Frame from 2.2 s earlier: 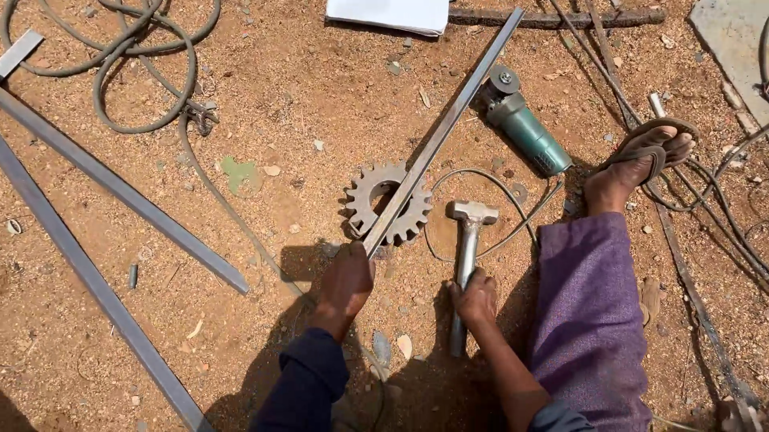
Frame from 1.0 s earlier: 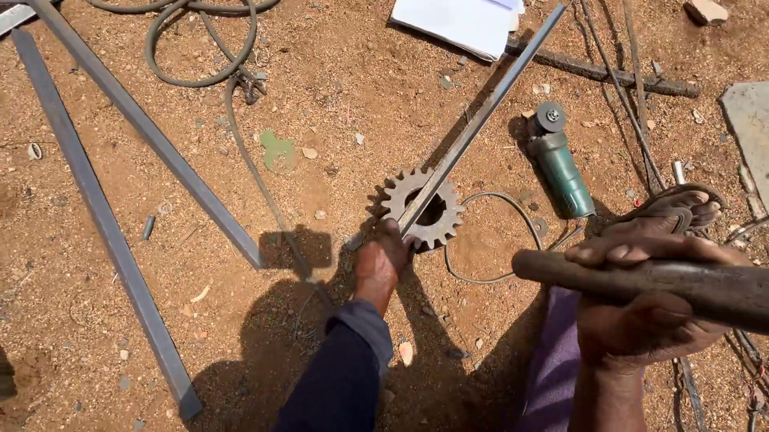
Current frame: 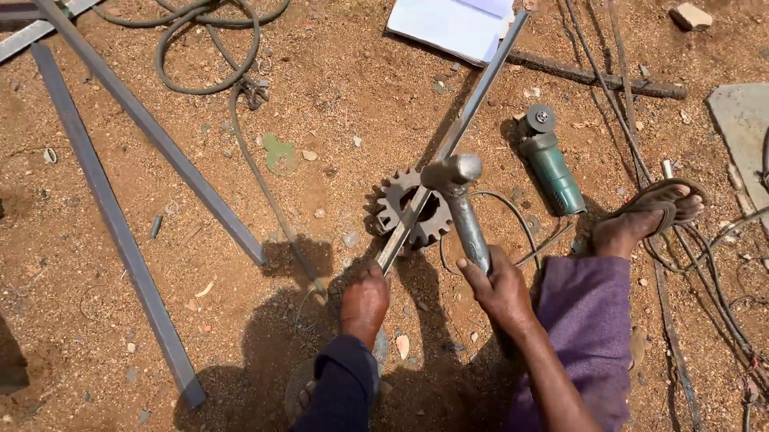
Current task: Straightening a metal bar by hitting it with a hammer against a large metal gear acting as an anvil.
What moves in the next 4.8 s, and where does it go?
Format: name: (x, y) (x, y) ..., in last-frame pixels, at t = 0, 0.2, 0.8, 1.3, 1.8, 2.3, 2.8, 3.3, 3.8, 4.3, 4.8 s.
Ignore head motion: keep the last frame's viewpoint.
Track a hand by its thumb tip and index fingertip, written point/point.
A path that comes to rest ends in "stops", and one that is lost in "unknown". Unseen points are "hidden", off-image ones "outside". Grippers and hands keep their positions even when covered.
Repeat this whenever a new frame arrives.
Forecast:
long grey angle-iron bar: (449, 142) (439, 154) (408, 173) (428, 167) (448, 238) (544, 313) (525, 309) (466, 217) (360, 263) (371, 243) (364, 245)
steel hammer with metal handle: (467, 228) (551, 215) (563, 184) (452, 233) (463, 306) (465, 311) (467, 315) (468, 320) (468, 320) (482, 290) (532, 259)
left hand: (388, 276)/(367, 265) (370, 293)/(352, 288) (348, 306)/(329, 292) (351, 311)/(338, 292) (442, 308)/(430, 274) (597, 407)/(598, 377) (593, 431)/(581, 395) (312, 353)/(321, 329) (275, 333)/(270, 297) (360, 290)/(343, 266) (357, 257)/(349, 250)
right hand: (462, 257)/(475, 251) (495, 258)/(516, 241) (505, 244)/(531, 239) (443, 266)/(460, 257) (451, 314)/(456, 318) (532, 252)/(497, 245) (518, 236)/(481, 228) (507, 216)/(469, 217) (406, 292)/(421, 270) (467, 293)/(473, 294) (516, 306)/(530, 285)

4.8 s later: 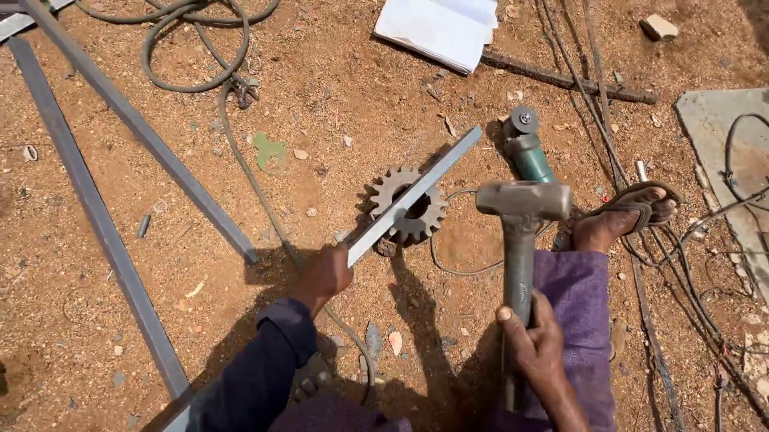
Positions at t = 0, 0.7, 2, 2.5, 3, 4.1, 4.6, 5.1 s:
long grey angle-iron bar: (354, 252) (349, 268) (334, 308) (335, 295) (334, 297) (338, 305) (324, 306) (321, 300)
steel hammer with metal handle: (519, 264) (515, 194) (548, 204) (633, 276) hidden (490, 235) (553, 223) (456, 308)
left hand: (347, 264)/(339, 257) (341, 294)/(334, 277) (319, 329)/(317, 318) (321, 318)/(320, 310) (326, 319)/(319, 310) (300, 347)/(297, 332) (285, 359)/(287, 349) (289, 362)/(276, 330)
right hand: (505, 310)/(517, 289) (494, 221)/(501, 225) (516, 239)/(527, 235) (689, 297)/(632, 263) unknown

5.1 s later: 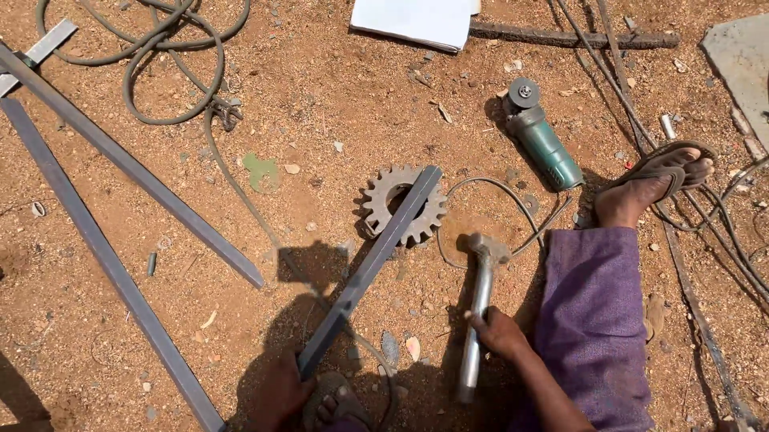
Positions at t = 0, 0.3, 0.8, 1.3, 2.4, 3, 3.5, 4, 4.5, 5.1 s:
long grey angle-iron bar: (340, 310) (354, 257) (426, 211) (564, 238) (552, 228) (395, 237) (400, 260) (376, 259) (325, 279) (319, 288)
steel hammer with metal handle: (481, 300) (472, 295) (472, 295) (472, 295) (472, 295) (472, 295) (472, 295) (474, 292) (505, 288) (530, 217)
left hand: (316, 376)/(300, 346) (326, 353)/(311, 348) (379, 314)/(379, 301) (625, 362)/(608, 326) (611, 309)/(564, 271) (341, 358)/(340, 324) (363, 337)/(359, 341) (380, 269)/(370, 266) (347, 259)/(344, 256) (351, 252)/(346, 265)
right hand: (471, 311)/(486, 311) (424, 283)/(429, 274) (417, 236)/(395, 240) (575, 214)/(528, 204) (576, 205)/(519, 190) (372, 261)/(352, 269) (412, 265)/(399, 277) (460, 295)/(483, 279) (490, 284)/(486, 282) (499, 245)/(498, 241)

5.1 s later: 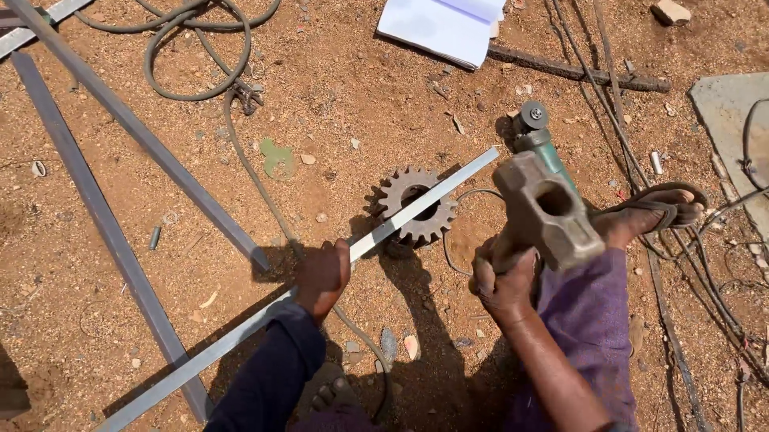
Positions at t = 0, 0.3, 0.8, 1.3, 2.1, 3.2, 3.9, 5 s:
long grey angle-iron bar: (306, 286) (297, 295) (291, 301) (265, 295) (230, 312) (304, 283) (320, 275) (310, 299)
steel hammer with metal handle: (524, 230) (561, 198) (472, 246) (592, 255) (489, 215) (635, 253) (530, 215) (483, 276)
left hand: (343, 253)/(335, 266) (328, 264)/(324, 263) (316, 279)/(313, 268) (302, 270)/(299, 259) (268, 286)/(264, 279) (326, 275)/(325, 271) (324, 294)/(315, 284) (265, 358)/(258, 352)
right hand: (492, 255)/(491, 253) (529, 225)/(542, 226) (462, 271)/(477, 261) (548, 231)/(566, 223) (477, 244)/(500, 227) (607, 264)/(614, 247) (507, 233)/(515, 237) (468, 278)/(472, 286)

